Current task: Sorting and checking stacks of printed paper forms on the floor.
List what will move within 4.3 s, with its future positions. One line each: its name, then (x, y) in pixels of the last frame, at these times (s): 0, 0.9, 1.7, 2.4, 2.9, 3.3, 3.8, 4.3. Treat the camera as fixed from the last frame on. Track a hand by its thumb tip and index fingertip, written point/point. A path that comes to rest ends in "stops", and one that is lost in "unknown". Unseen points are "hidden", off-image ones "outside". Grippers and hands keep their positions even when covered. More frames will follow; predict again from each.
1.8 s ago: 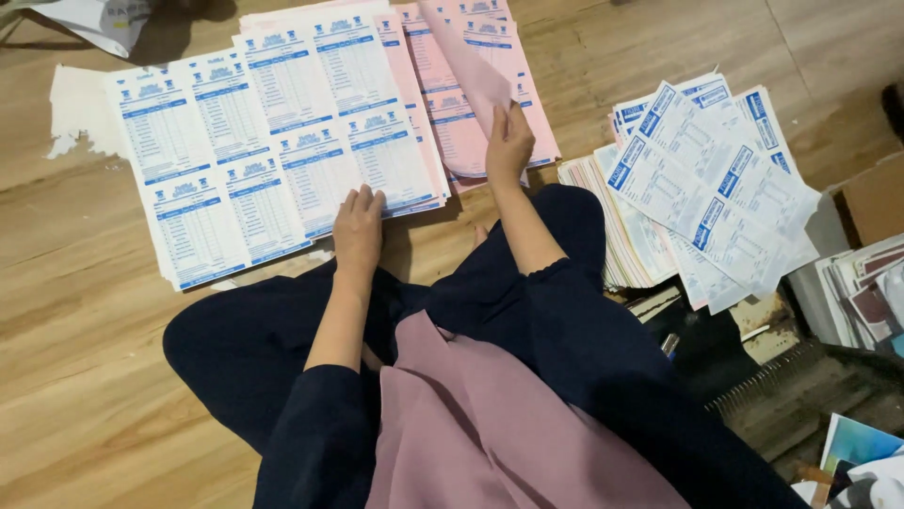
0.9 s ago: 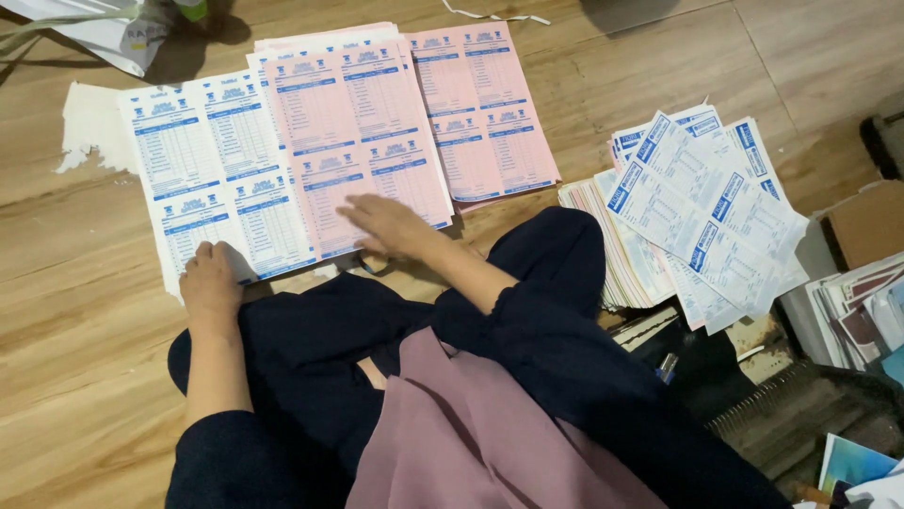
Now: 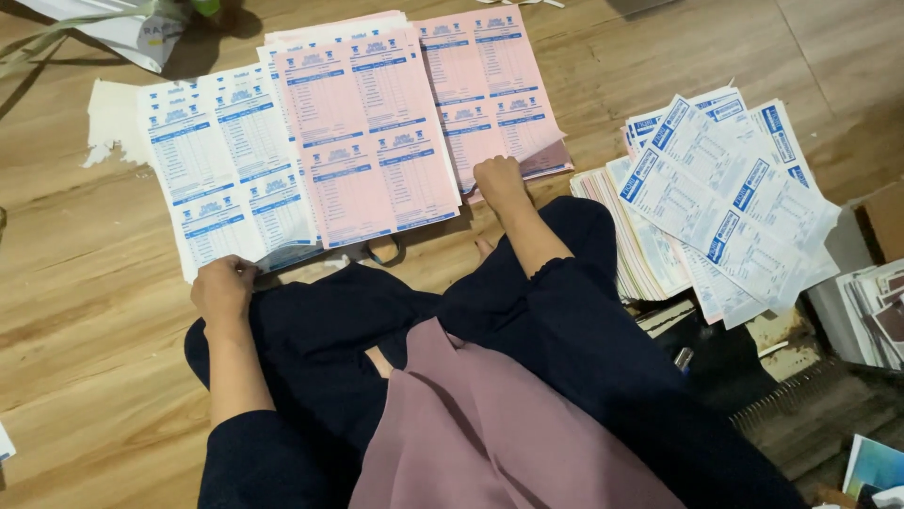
white printed form sheet: (233, 173) (237, 186) (234, 185) (291, 89) (374, 128) (329, 90) hidden hidden
pink printed form sheet: (487, 96) (475, 83) (471, 86) (478, 93) (463, 83) (373, 133) stops
left hand: (249, 273)/(248, 271) (229, 258)/(216, 261) (215, 253)/(223, 270) (298, 176)/(308, 145) (395, 221)/(389, 190) (325, 246)/(305, 210) (259, 268)/(252, 245) (256, 264)/(253, 263)
right hand: (487, 176)/(485, 181) (505, 127)/(513, 121) (500, 126)/(508, 131) (509, 124)/(506, 115) (461, 129)/(441, 119) (357, 220)/(339, 208) (404, 172)/(398, 139) (492, 176)/(486, 160)

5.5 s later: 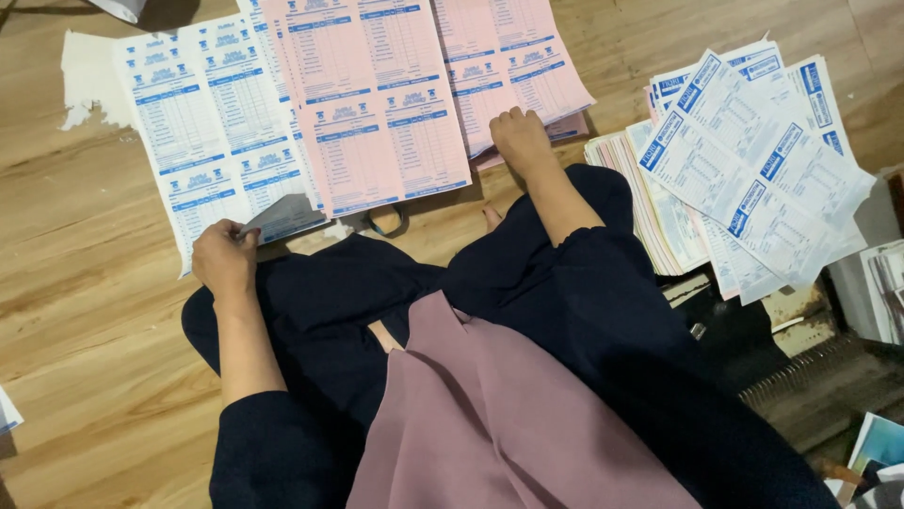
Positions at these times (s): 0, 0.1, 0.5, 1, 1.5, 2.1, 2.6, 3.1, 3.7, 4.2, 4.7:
white printed form sheet: (229, 144) (229, 146) (229, 147) (229, 146) (203, 143) (340, 80) (279, 119) stops
pink printed form sheet: (501, 49) (500, 51) (503, 51) (505, 53) (507, 51) (504, 26) (452, 25) (377, 93) stops
pink printed form sheet: hidden hidden hidden hidden hidden hidden (515, 52) (515, 52) (515, 52) (481, 58) (477, 64)
left hand: (255, 234)/(243, 234) (253, 234)/(241, 234) (255, 236)/(240, 234) (249, 234)/(240, 235) (180, 223)/(182, 242) (375, 193)/(394, 157) (408, 195)/(391, 163) (262, 257)/(235, 207) (242, 233)/(245, 234) (242, 231)/(244, 225) (242, 235)/(239, 227)
right hand: (501, 129)/(500, 130) (502, 128)/(503, 131) (505, 127)/(503, 129) (514, 129)/(510, 132) (526, 124)/(516, 124) (528, 82)/(537, 83) (421, 116)/(392, 102) (374, 207)/(361, 195) (496, 160)/(488, 105) (504, 142)/(505, 145) (509, 129)/(508, 131)

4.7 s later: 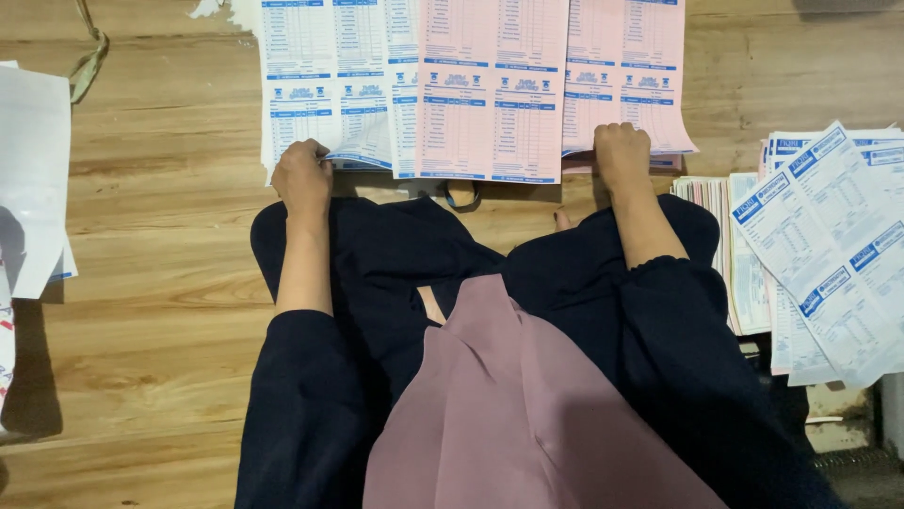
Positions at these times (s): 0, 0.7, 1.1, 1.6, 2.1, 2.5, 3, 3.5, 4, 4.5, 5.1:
white printed form sheet: (332, 78) (329, 74) (329, 87) (308, 24) (497, 58) (497, 24) (497, 24) (497, 24) hidden hidden hidden
pink printed form sheet: (621, 64) (618, 65) (617, 70) (618, 65) (642, 40) (558, 16) (490, 65) (490, 57) (488, 62) (482, 52) (481, 24)
stack of collated pink and white forms: (484, 69) (484, 69) (484, 69) (484, 69) (484, 69) (484, 69) (484, 69) (482, 64) (483, 71) (479, 57) (479, 30)
left hand: (323, 165)/(324, 157) (323, 161)/(320, 157) (327, 159)/(313, 158) (298, 101)/(291, 63) (464, 169)/(485, 148) (493, 180)/(484, 140) (401, 178)/(388, 151) (359, 41)/(343, 51) outside (485, 199)/(524, 109) (465, 121)/(416, 64)
right hand: (607, 141)/(605, 142) (621, 138)/(628, 133) (616, 126)/(629, 125) (642, 117)/(635, 114) (661, 104)/(669, 92) (551, 84)/(527, 61) (451, 191)/(447, 145) (552, 49)/(576, 37) outside outside outside

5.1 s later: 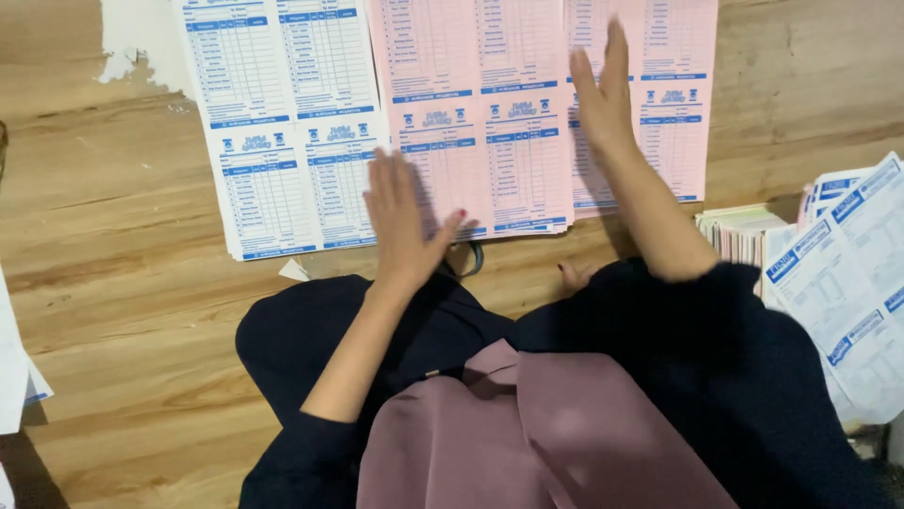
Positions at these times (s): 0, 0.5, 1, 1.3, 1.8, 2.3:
pink printed form sheet: (475, 96) (477, 121) (482, 129) stops
stack of collated pink and white forms: (472, 99) (477, 124) (482, 131) stops
white printed form sheet: (292, 120) (292, 120) (292, 120) (292, 120) (290, 122) (305, 166)
pink printed form sheet: (643, 82) (643, 82) (643, 82) (643, 82) (636, 101) (654, 143)
left hand: (465, 215)/(398, 151) (430, 223)/(375, 204) (365, 244)/(326, 204) (352, 258)/(329, 207) (330, 239)/(338, 239) (387, 271)/(373, 247)
right hand: (579, 48)/(618, 21) (545, 199)/(583, 180) (604, 187)/(625, 140) (600, 210)/(613, 160) (619, 188)/(615, 194) (586, 206)/(583, 191)

